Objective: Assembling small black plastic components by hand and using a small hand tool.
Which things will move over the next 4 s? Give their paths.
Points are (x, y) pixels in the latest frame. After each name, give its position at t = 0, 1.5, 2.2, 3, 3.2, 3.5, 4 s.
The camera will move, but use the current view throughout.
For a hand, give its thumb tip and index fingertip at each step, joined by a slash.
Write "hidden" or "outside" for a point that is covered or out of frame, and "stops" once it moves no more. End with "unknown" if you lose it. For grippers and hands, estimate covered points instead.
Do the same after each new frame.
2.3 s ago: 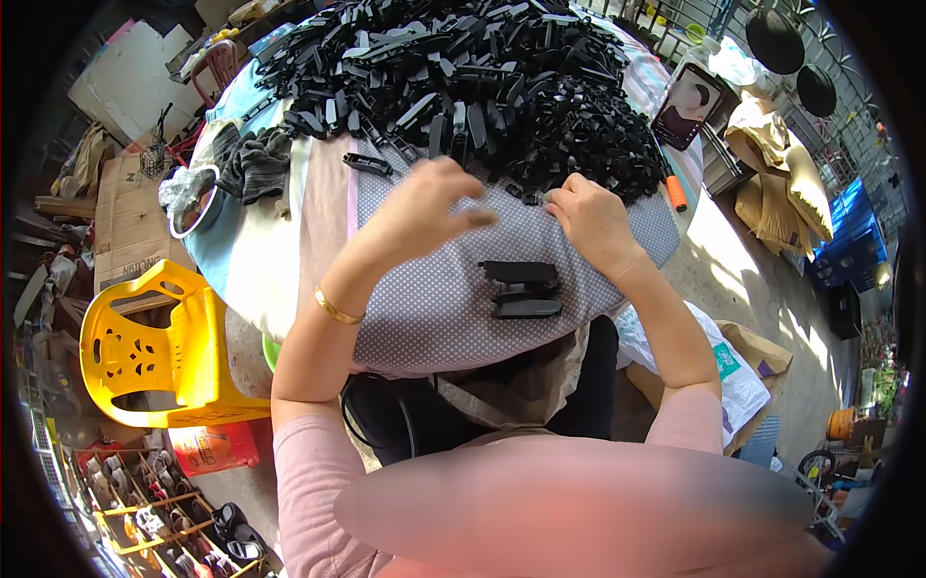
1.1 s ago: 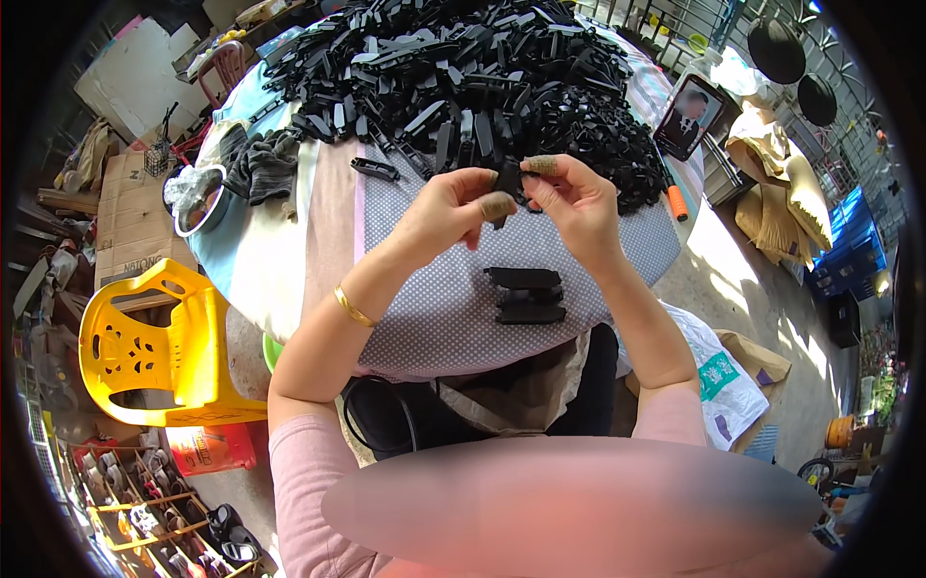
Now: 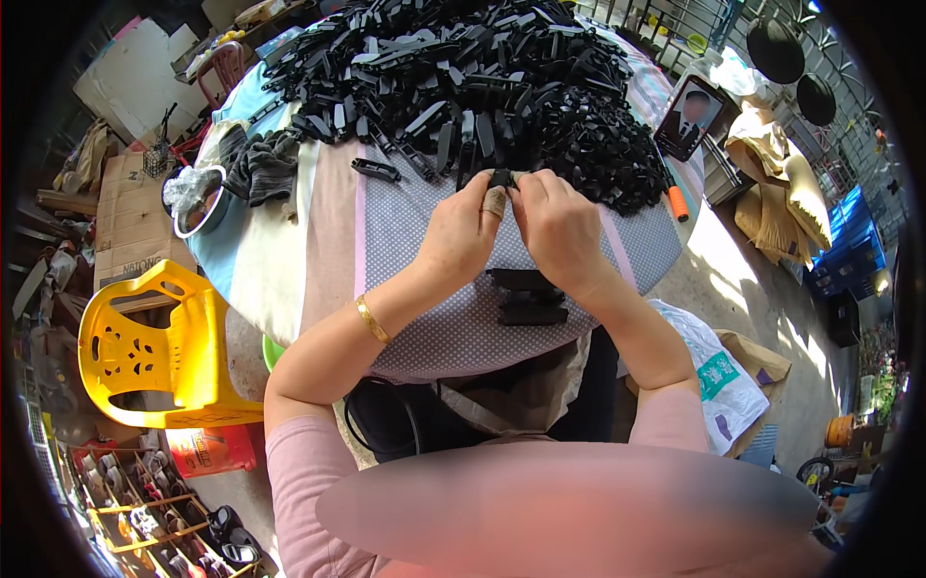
long black plastic shell: (501, 181) (502, 194) (512, 229) (511, 275) stops
long black plastic shell: hidden hidden hidden hidden (459, 167) (492, 189) (503, 200)
small black plastic insert: hidden hidden hidden (535, 217) (542, 202) (535, 183) (518, 179)
left hand: (497, 193)/(495, 185) (492, 190)/(486, 209) (506, 206)/(512, 230) (463, 172)/(443, 159) (469, 175)/(453, 159) (484, 178)/(506, 173) (496, 195)/(517, 178)
right hand: (514, 194)/(522, 191) (502, 214)/(516, 210) (521, 221)/(524, 194) (544, 218)/(547, 211) (546, 210)/(540, 197) (542, 182)/(537, 168) (526, 183)/(532, 179)

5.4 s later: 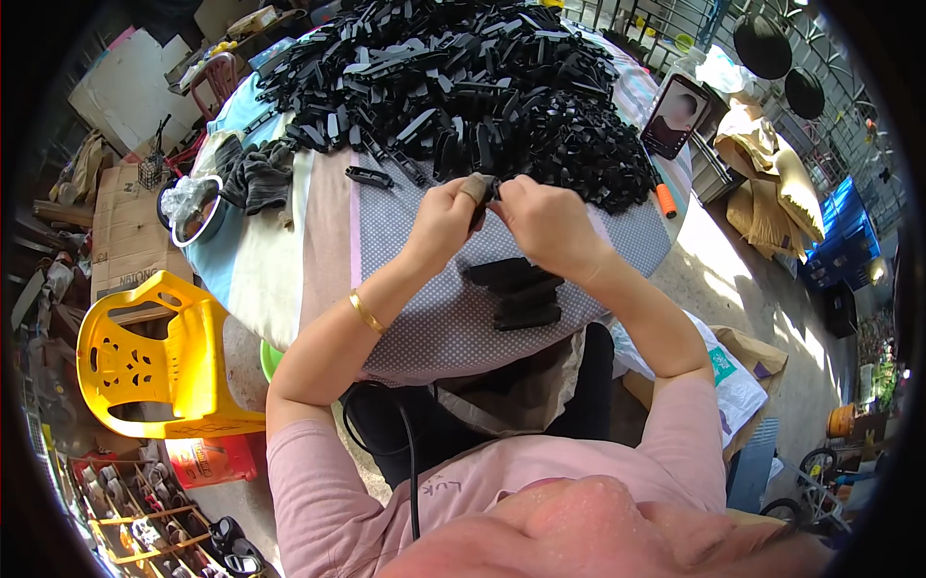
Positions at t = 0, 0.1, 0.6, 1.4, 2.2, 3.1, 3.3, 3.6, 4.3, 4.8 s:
long black plastic shell: (483, 199) (481, 204) (503, 243) (497, 274) stops
long black plastic shell: hidden hidden hidden (456, 158) (492, 221) (471, 176) (470, 183) (481, 183) (485, 178) (490, 183)
small black plastic insert: hidden hidden hidden (503, 174) (481, 157) (497, 155) (487, 155) (495, 157) hidden hidden
left hand: (475, 179)/(487, 192) (478, 177)/(501, 187) (499, 234)/(498, 223) (460, 155)/(453, 143) (461, 152)/(474, 147) (456, 153)/(487, 158) (459, 158)/(486, 159) (472, 162)/(495, 159) (477, 180)/(478, 183) (476, 174)/(477, 174)
right hand: (498, 211)/(509, 201) (507, 198)/(509, 185) (520, 188)/(516, 171) (511, 179)/(510, 166) (491, 161)/(493, 153) (503, 159)/(507, 151) (500, 164)/(504, 157) (502, 168)/(506, 165) (492, 195)/(501, 195) (492, 197)/(500, 196)

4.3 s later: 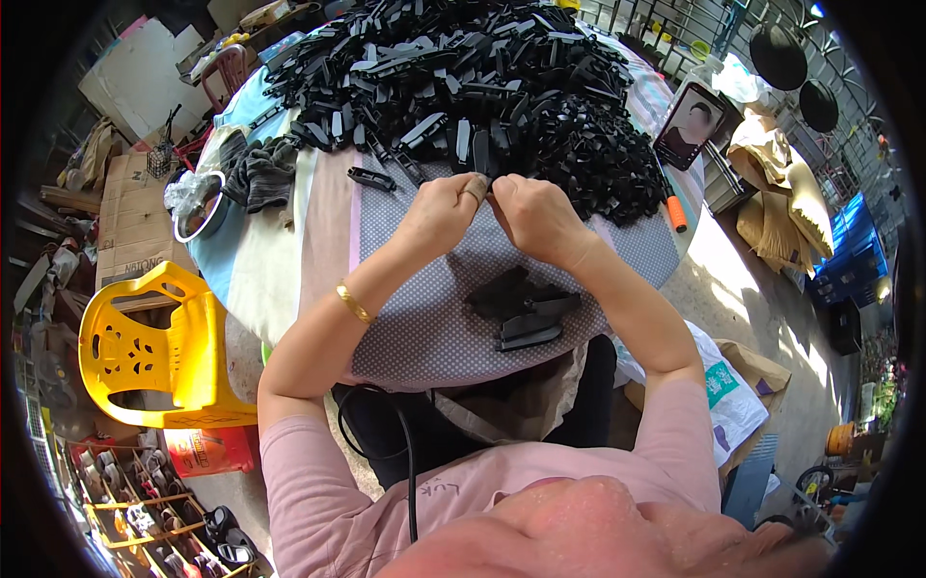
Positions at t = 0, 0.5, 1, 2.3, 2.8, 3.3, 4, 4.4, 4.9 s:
long black plastic shell: (488, 185) (492, 191) (488, 189) (500, 257) stops
long black plastic shell: (463, 139) (463, 139) (463, 139) (463, 138) (471, 169) (478, 184) (486, 192) (490, 186) (488, 197)
left hand: (480, 186)/(481, 189) (479, 180)/(480, 180) (479, 176)/(482, 177) (486, 165)/(463, 154) (472, 183)/(472, 150) (469, 170)/(482, 150) (484, 175)/(498, 162) (483, 185)/(486, 180) (482, 190)/(491, 191)
right hand: (495, 202)/(505, 202) (495, 204)/(503, 203) (488, 203)/(498, 201) (514, 216)/(520, 207) (516, 163)/(513, 146) (504, 176)/(500, 162) (508, 176)/(506, 166) (494, 199)/(506, 199) (492, 210)/(502, 209)

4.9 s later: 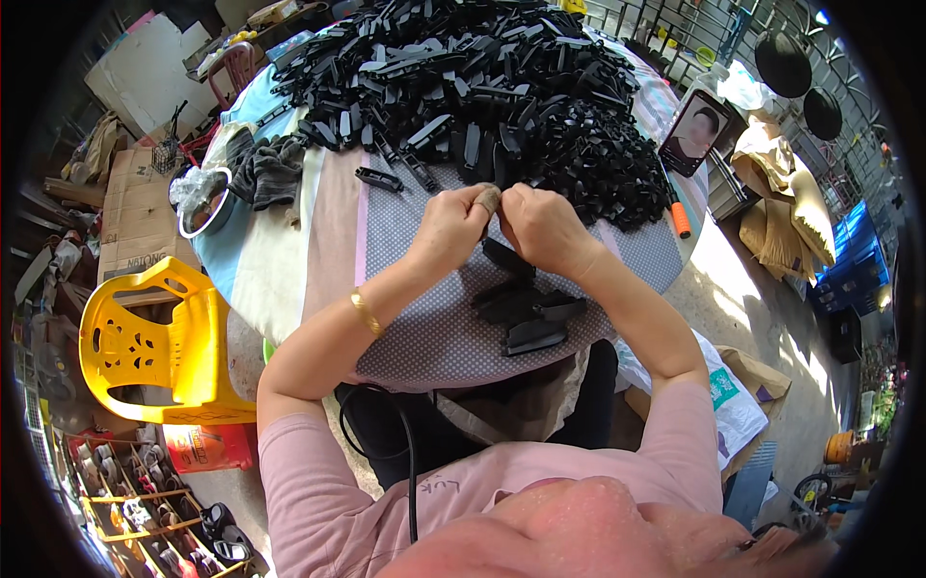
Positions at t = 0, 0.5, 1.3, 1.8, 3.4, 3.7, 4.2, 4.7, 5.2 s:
long black plastic shell: (496, 199) (487, 202) (507, 242) (513, 279) stops
long black plastic shell: hidden hidden (472, 144) (471, 139) (496, 193) (498, 197) (469, 180) (487, 198) (499, 197)
small black plastic insert: hidden hidden hidden (524, 206) (508, 172) (505, 179) (501, 189) (504, 175) hidden
left hand: (490, 193)/(499, 194) (487, 184)/(492, 198) (515, 247)/(519, 224) (487, 154)/(465, 149) (500, 181)/(511, 169) (489, 190)/(492, 192) (470, 152)/(492, 165) (483, 170)/(501, 181) (489, 185)/(488, 194)
right hand: (499, 213)/(509, 212) (495, 214)/(507, 212) (540, 190)/(540, 179) (534, 212)/(537, 201) (518, 182)/(522, 176) (501, 211)/(513, 209) (510, 189)/(515, 186) (510, 188)/(517, 184) (509, 207)/(513, 203)

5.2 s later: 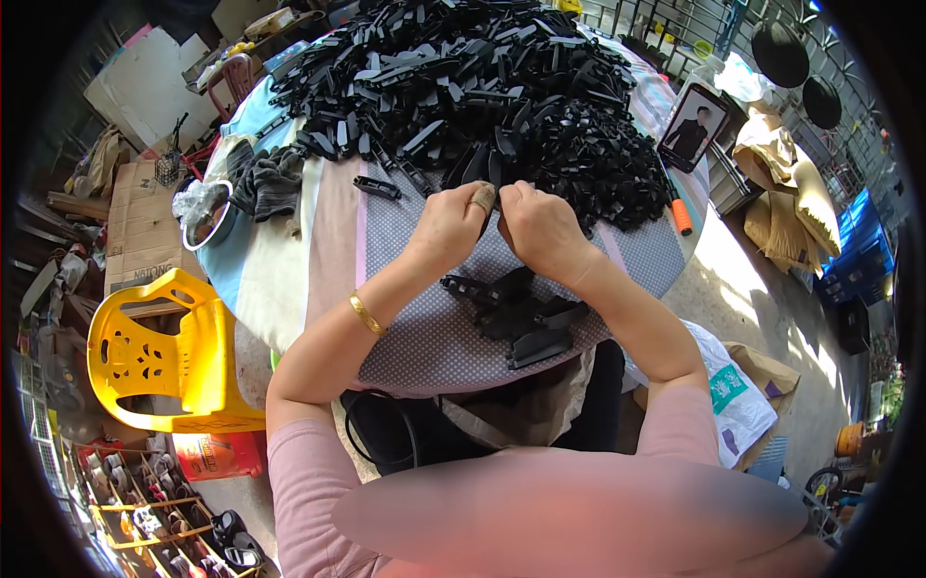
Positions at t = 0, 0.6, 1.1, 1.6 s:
long black plastic shell: (495, 201) (492, 203) (482, 206) (483, 216)
left hand: (485, 190)/(485, 199) (482, 191)/(480, 206) (480, 186)/(487, 196) (488, 182)/(504, 174)
right hand: (506, 211)/(510, 206) (497, 218)/(501, 211) (499, 214)/(503, 205) (493, 195)/(489, 188)

